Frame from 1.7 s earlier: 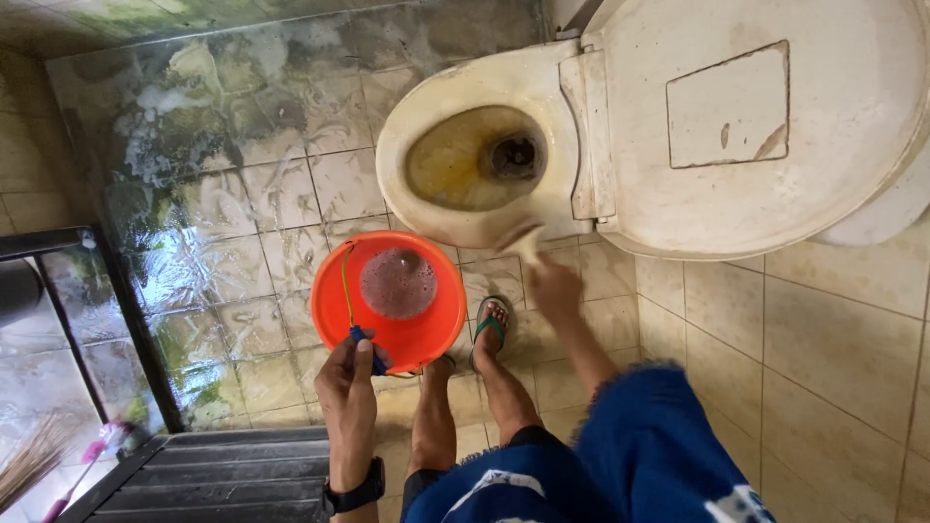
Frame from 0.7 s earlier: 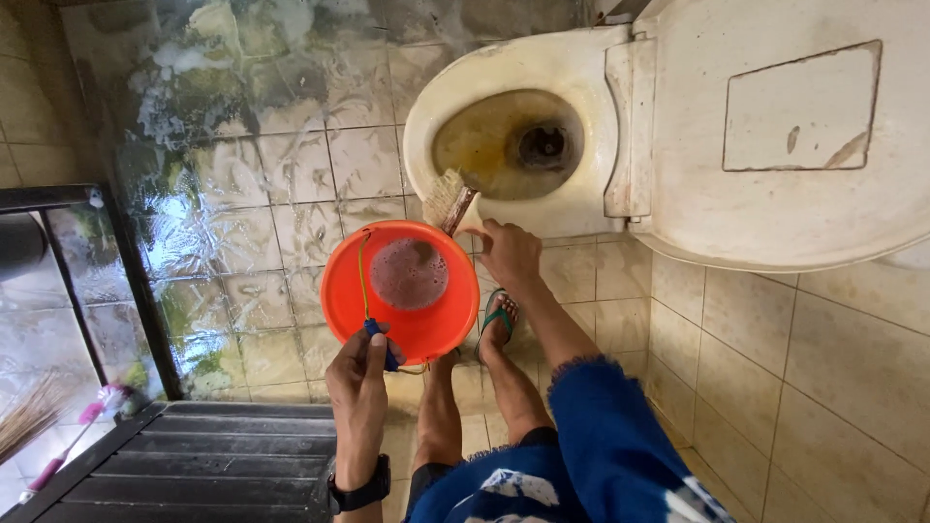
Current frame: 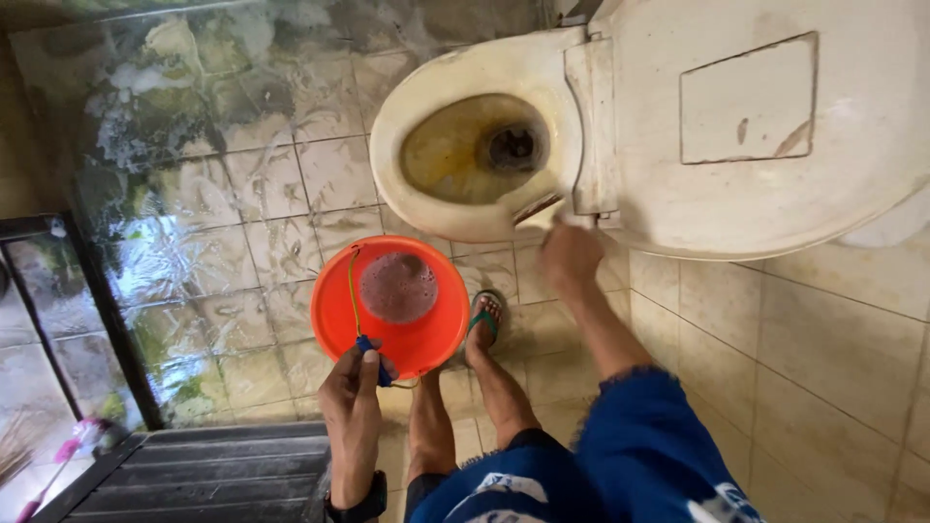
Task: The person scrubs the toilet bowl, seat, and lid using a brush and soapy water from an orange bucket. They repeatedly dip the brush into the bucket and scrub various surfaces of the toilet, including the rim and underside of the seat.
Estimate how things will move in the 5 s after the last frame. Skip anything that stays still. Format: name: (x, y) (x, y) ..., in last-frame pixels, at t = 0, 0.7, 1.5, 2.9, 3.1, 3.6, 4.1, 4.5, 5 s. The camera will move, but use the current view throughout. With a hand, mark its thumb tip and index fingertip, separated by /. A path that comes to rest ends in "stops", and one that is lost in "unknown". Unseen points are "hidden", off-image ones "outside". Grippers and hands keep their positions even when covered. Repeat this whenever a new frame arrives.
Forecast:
orange bucket: (389, 307) (398, 310) (388, 313) (371, 302) (369, 299) (380, 293) (383, 297) (382, 303) (339, 299)
wide brush with cream handle: (535, 212) (546, 164) (417, 211) (437, 123) (510, 91) (460, 101) (508, 88) (519, 143) (508, 232)
left hand: (370, 353)/(385, 352) (385, 354)/(400, 349) (371, 356)/(385, 350) (359, 349)/(376, 347) (359, 347)/(375, 346) (368, 342)/(381, 338) (370, 347)/(382, 341) (355, 348)/(370, 344) (316, 342)/(331, 346)
right hand: (553, 239)/(556, 238) (554, 214)/(553, 204) (442, 219)/(452, 229) (462, 155)/(463, 139) (503, 134)/(500, 127) (487, 145)/(486, 138) (508, 140)/(505, 136) (521, 177)/(524, 184) (498, 266)/(501, 267)

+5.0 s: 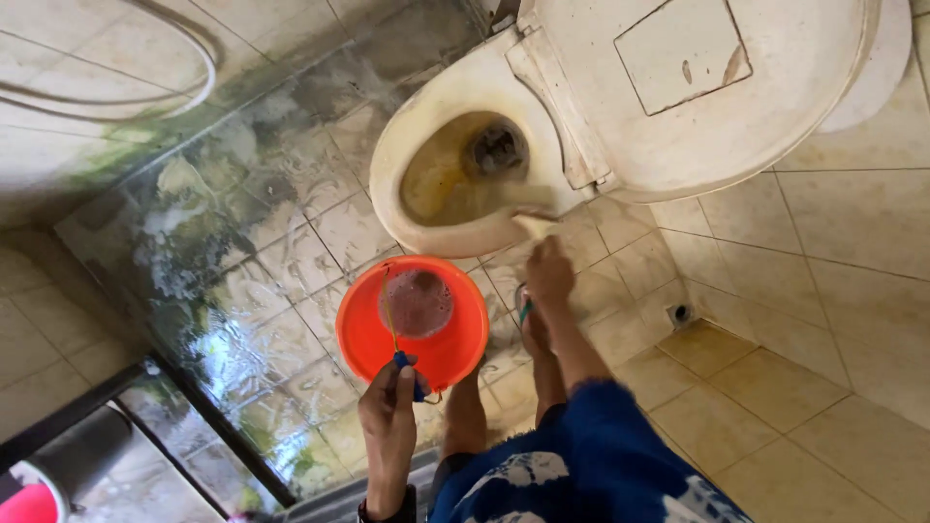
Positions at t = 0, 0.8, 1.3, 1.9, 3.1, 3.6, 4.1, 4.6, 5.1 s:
orange bucket: (411, 325) (413, 333) (381, 345) (419, 357) (402, 323) (404, 319) (386, 307) stops
wide brush with cream handle: (533, 216) (563, 197) (536, 226) (483, 265) (408, 323) (403, 311) (406, 317) (442, 308) (465, 285)
left hand: (406, 370)/(419, 370) (363, 384)/(375, 380) (345, 376)/(358, 373) (357, 369)/(366, 371) (390, 329)/(394, 331) (386, 323)/(390, 324) (363, 306)/(364, 302) (344, 326)/(339, 305) (350, 405)/(357, 391)
right hand: (536, 250)/(539, 250) (555, 237)/(559, 237) (526, 267)/(524, 269) (489, 295)/(483, 295) (407, 347)/(412, 343) (401, 324)/(403, 323) (409, 349)/(409, 346) (435, 353)/(435, 347) (454, 324)/(454, 318)

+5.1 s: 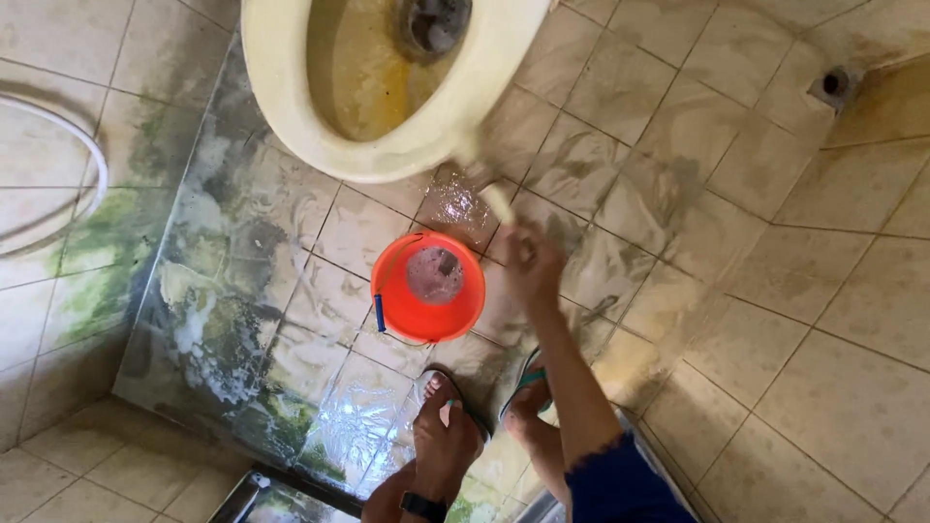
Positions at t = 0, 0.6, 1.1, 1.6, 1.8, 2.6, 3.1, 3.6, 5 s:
wide brush with cream handle: (484, 183) (517, 61) (498, 80) (489, 138) (402, 221) (532, 50) (511, 27) (511, 60) (538, 2)
left hand: (453, 409)/(453, 390) (467, 411)/(471, 403) (475, 439)/(476, 421) (460, 474)/(466, 416) (453, 475)/(460, 420) (461, 469)/(452, 436) (485, 290)/(481, 280) (528, 110)/(535, 123) outside/(595, 17)
right hand: (505, 237)/(502, 232) (527, 138)/(519, 145) (506, 157)/(496, 159) (483, 211)/(473, 212) (424, 261)/(417, 270) (533, 126)/(525, 134) (529, 99)/(526, 109) (555, 68)/(551, 69) (553, 55)/(544, 60)

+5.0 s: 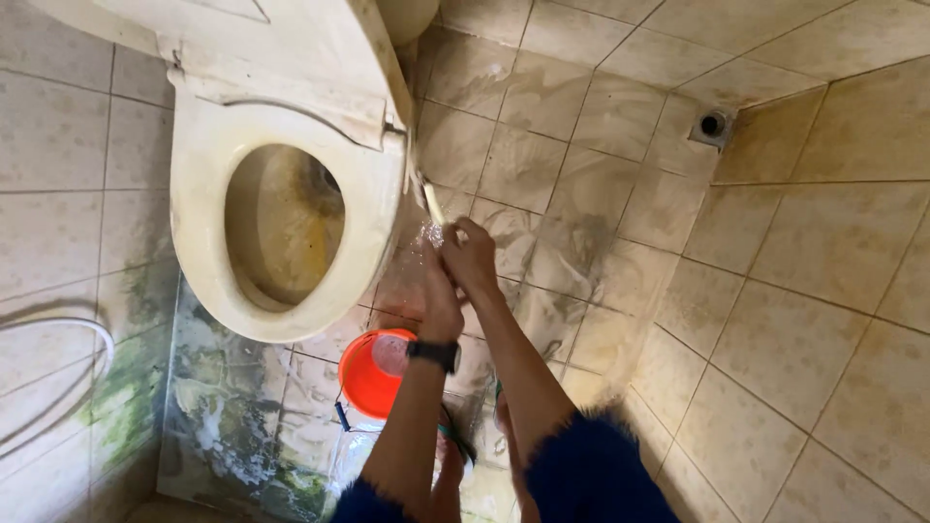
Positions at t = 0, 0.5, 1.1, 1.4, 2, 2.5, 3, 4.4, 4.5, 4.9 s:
wide brush with cream handle: (424, 186) (415, 146) (427, 117) (434, 122) (433, 115) (440, 121) (433, 110) outside outside outside
left hand: (416, 225)/(459, 216) (390, 237)/(447, 212) (398, 220)/(460, 212) (403, 207)/(468, 198) (401, 200)/(473, 185) (422, 170)/(481, 165) (438, 131)/(483, 137) outside outside outside
right hand: (445, 226)/(441, 226) (447, 218)/(440, 212) (460, 203)/(452, 197) (458, 187)/(453, 182) (469, 174)/(461, 180) (475, 163)/(469, 177) (474, 128)/(472, 147) (471, 13)/(472, 52) outside/(458, 28) outside

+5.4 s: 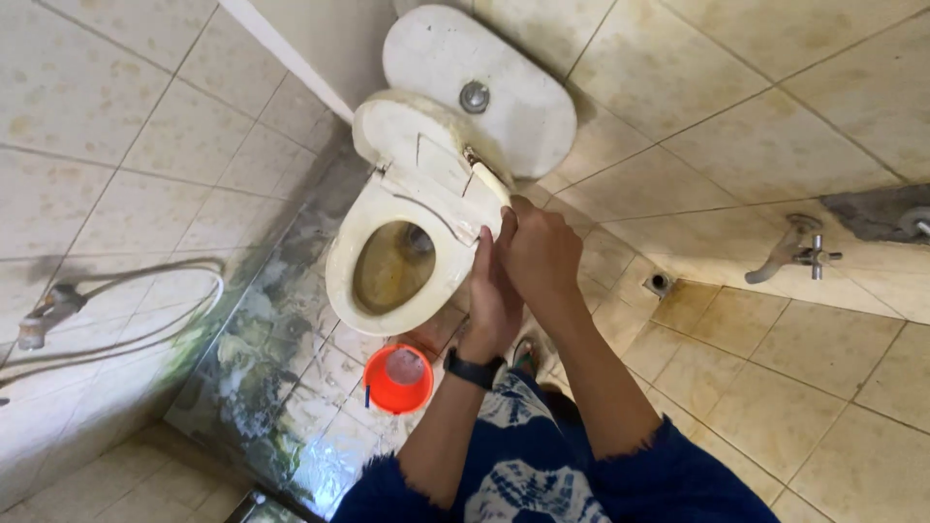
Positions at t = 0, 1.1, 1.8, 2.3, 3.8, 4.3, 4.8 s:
wide brush with cream handle: (480, 166) (541, 223) (540, 210) (530, 204) (457, 109) (402, 92) (436, 114)
left hand: (482, 226)/(527, 215) (529, 258)/(553, 252) (525, 287)/(544, 283) (536, 296)/(551, 296) (460, 144)/(495, 148) (447, 140)/(481, 141) (445, 136)/(487, 131)
right hand: (526, 231)/(527, 229) (566, 258)/(566, 241) (557, 266)/(563, 248) (554, 259)/(558, 241) (489, 129)/(489, 121) (439, 110)/(454, 114) (462, 127)/(472, 128)

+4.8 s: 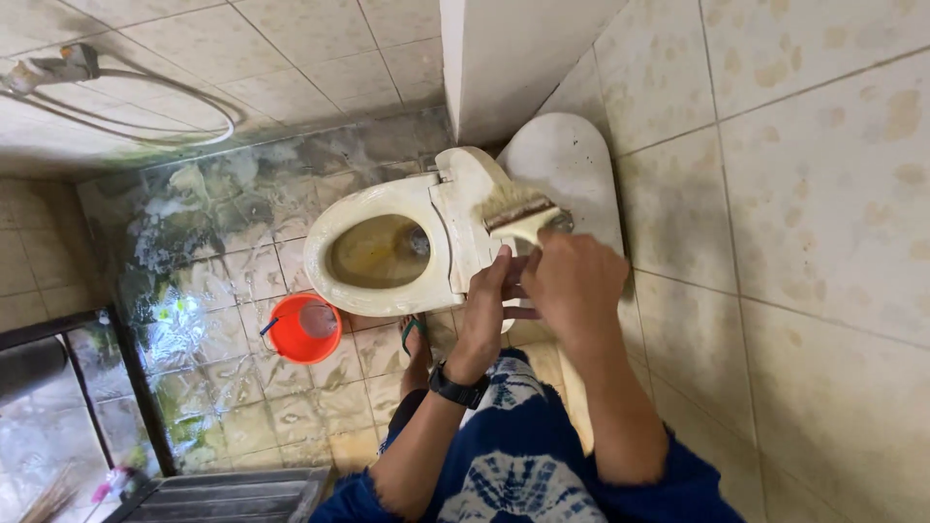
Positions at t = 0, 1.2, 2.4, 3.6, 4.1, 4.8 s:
wide brush with cream handle: (520, 215) (519, 188) (544, 298) (462, 311) (449, 301) (384, 318)
left hand: (508, 248)/(543, 269) (526, 273)/(556, 299) (517, 410)/(509, 399) (427, 351)/(422, 349) (425, 343)/(421, 341) (349, 341)/(348, 332)
right hand: (529, 250)/(536, 253) (539, 240)/(543, 226) (524, 357)/(539, 341) (439, 332)/(450, 328) (431, 325)/(439, 319) (369, 340)/(375, 335)

